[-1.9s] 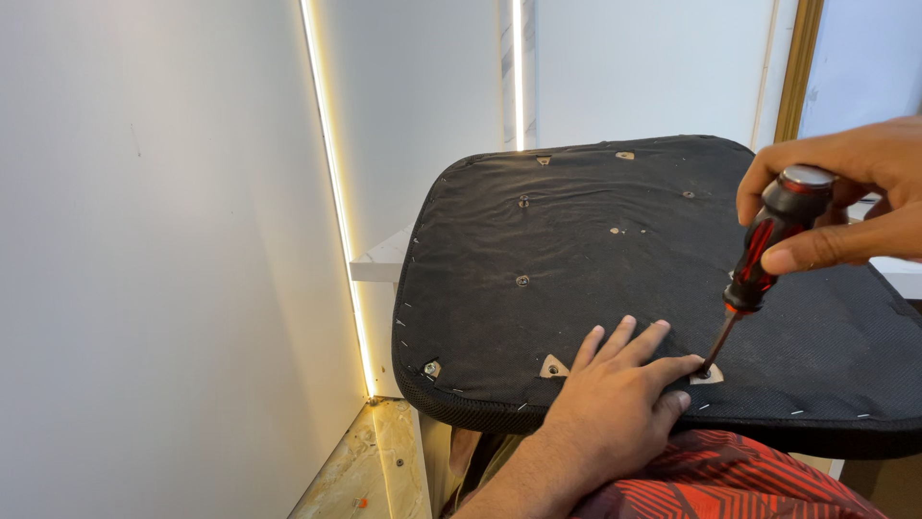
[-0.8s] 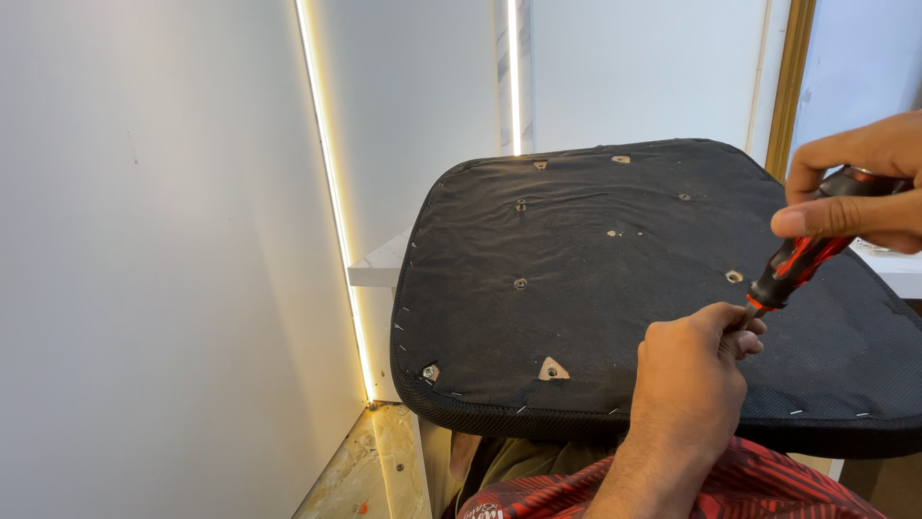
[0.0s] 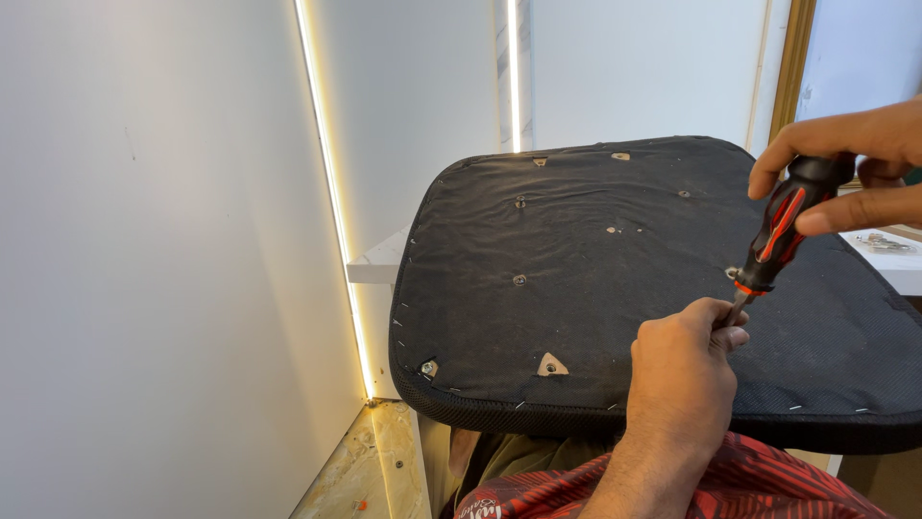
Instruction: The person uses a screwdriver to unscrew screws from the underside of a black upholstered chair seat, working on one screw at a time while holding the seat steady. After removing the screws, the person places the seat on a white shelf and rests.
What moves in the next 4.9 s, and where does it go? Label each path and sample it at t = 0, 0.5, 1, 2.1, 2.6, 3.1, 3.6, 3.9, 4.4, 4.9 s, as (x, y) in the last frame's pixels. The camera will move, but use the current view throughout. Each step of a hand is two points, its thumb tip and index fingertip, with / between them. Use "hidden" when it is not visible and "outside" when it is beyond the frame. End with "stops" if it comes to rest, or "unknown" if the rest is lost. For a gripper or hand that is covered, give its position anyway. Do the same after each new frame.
right hand: (784, 225)/(779, 194) (784, 220)/(780, 194) (788, 208)/(799, 190) (799, 215)/(788, 181) (805, 214)/(792, 189) (806, 208)/(814, 191) (801, 206)/(794, 178) (801, 200)/(792, 170) (798, 212)/(797, 187) (794, 208)/(788, 181)

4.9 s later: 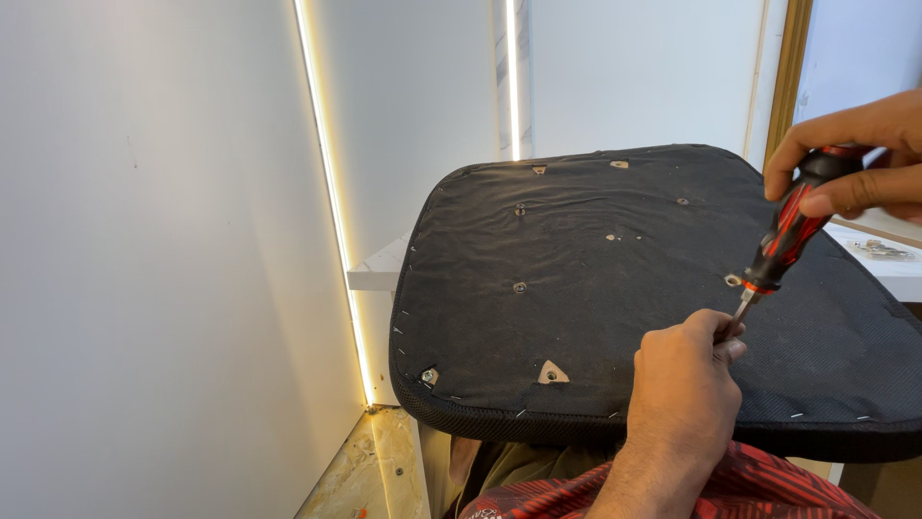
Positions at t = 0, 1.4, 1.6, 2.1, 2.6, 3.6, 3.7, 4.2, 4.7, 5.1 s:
right hand: (789, 213)/(784, 187) (801, 205)/(796, 183) (808, 208)/(796, 178) (813, 212)/(797, 177) (802, 223)/(793, 189) (806, 193)/(801, 167) (801, 203)/(791, 173) (804, 199)/(805, 181) (806, 208)/(796, 173) (803, 192)/(803, 179)

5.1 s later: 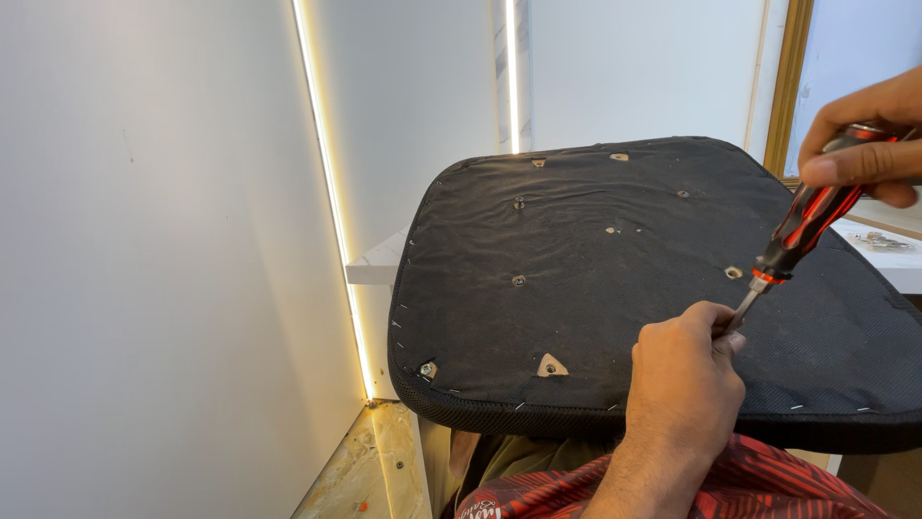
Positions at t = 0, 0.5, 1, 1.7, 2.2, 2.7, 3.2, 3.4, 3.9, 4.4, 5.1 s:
left hand: (737, 328)/(733, 322) (721, 347)/(724, 327) (731, 330)/(725, 324) (741, 334)/(734, 329) (734, 335)/(731, 330) (736, 334)/(732, 330) (734, 334)/(730, 330) (737, 334)/(734, 335) (738, 336)/(734, 336) (732, 334)/(731, 334) (735, 330)/(731, 333)
right hand: (805, 185)/(805, 172) (818, 194)/(821, 158) (786, 209)/(767, 172) (814, 216)/(783, 173) (815, 214)/(802, 162) (828, 213)/(802, 168) (815, 213)/(791, 168) (814, 205)/(807, 170) (825, 219)/(800, 171) (815, 213)/(800, 174) (812, 212)/(819, 185)

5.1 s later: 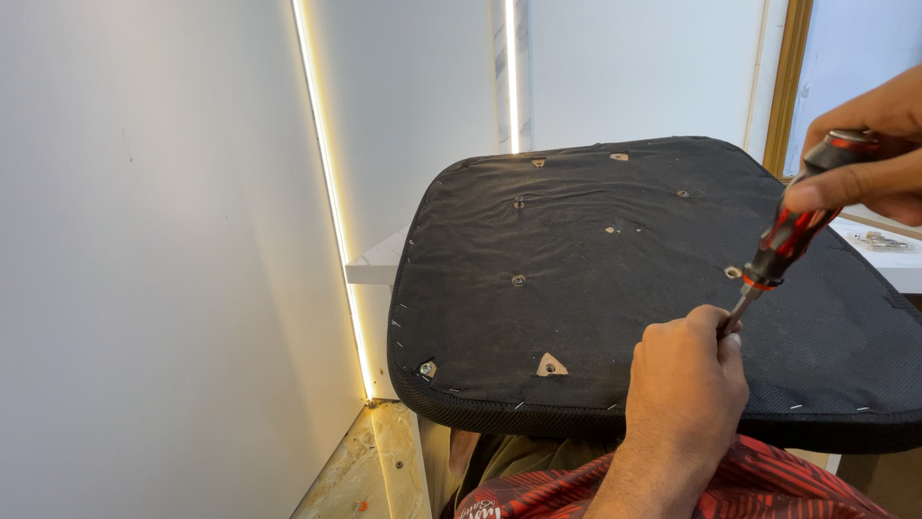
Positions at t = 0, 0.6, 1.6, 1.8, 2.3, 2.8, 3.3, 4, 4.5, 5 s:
left hand: (735, 328)/(732, 331) (737, 329)/(735, 334) (740, 332)/(736, 335) (736, 330)/(735, 333) (736, 330)/(732, 332) (744, 307)/(732, 295) (761, 310)/(760, 317) (749, 322)/(752, 321) (754, 325)/(754, 319) (744, 324)/(748, 319)
right hand: (812, 209)/(820, 182) (799, 218)/(788, 182) (800, 214)/(767, 172) (810, 198)/(785, 154) (814, 214)/(792, 169) (793, 187)/(799, 169) (818, 198)/(829, 173) (805, 195)/(800, 158) (836, 228)/(799, 171) (801, 207)/(792, 163)

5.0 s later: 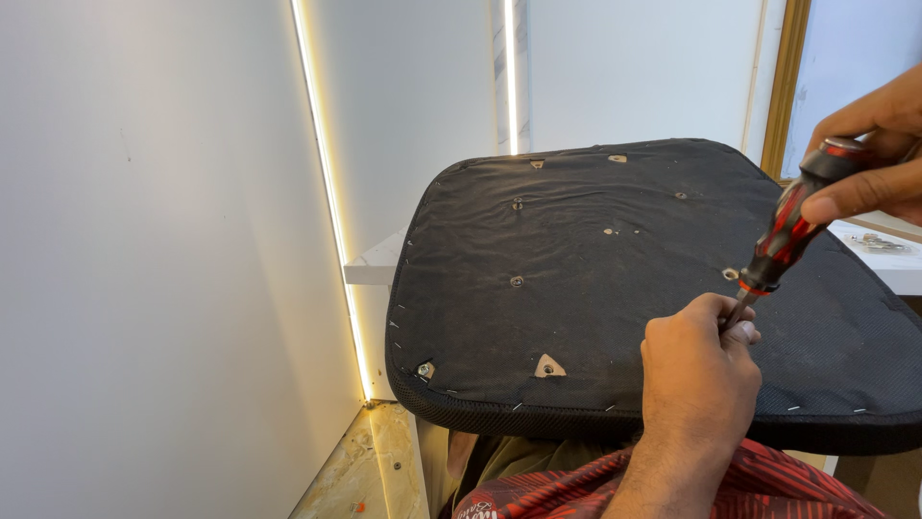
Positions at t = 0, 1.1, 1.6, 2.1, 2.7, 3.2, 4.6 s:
right hand: (797, 210)/(789, 165) (816, 216)/(805, 163) (815, 221)/(809, 175) (818, 201)/(807, 156) (806, 202)/(806, 167) (804, 224)/(786, 169) (806, 218)/(768, 183)

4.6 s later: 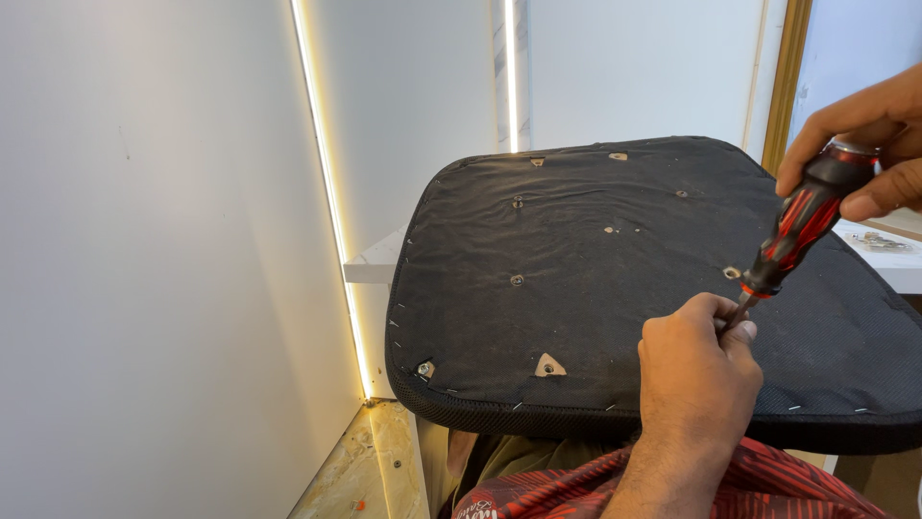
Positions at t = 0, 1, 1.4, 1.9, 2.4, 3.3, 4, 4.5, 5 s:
left hand: (742, 325)/(738, 324) (740, 326)/(734, 321) (744, 326)/(738, 326) (740, 321)/(735, 333) (699, 375)/(693, 359) (674, 446)/(686, 368) stops
right hand: (806, 216)/(768, 181) (811, 224)/(791, 181) (817, 221)/(798, 184) (737, 179)/(719, 197) (753, 165)/(814, 201) (682, 226)/(725, 225) (757, 231)/(800, 204) (757, 223)/(786, 211) (772, 229)/(774, 200)

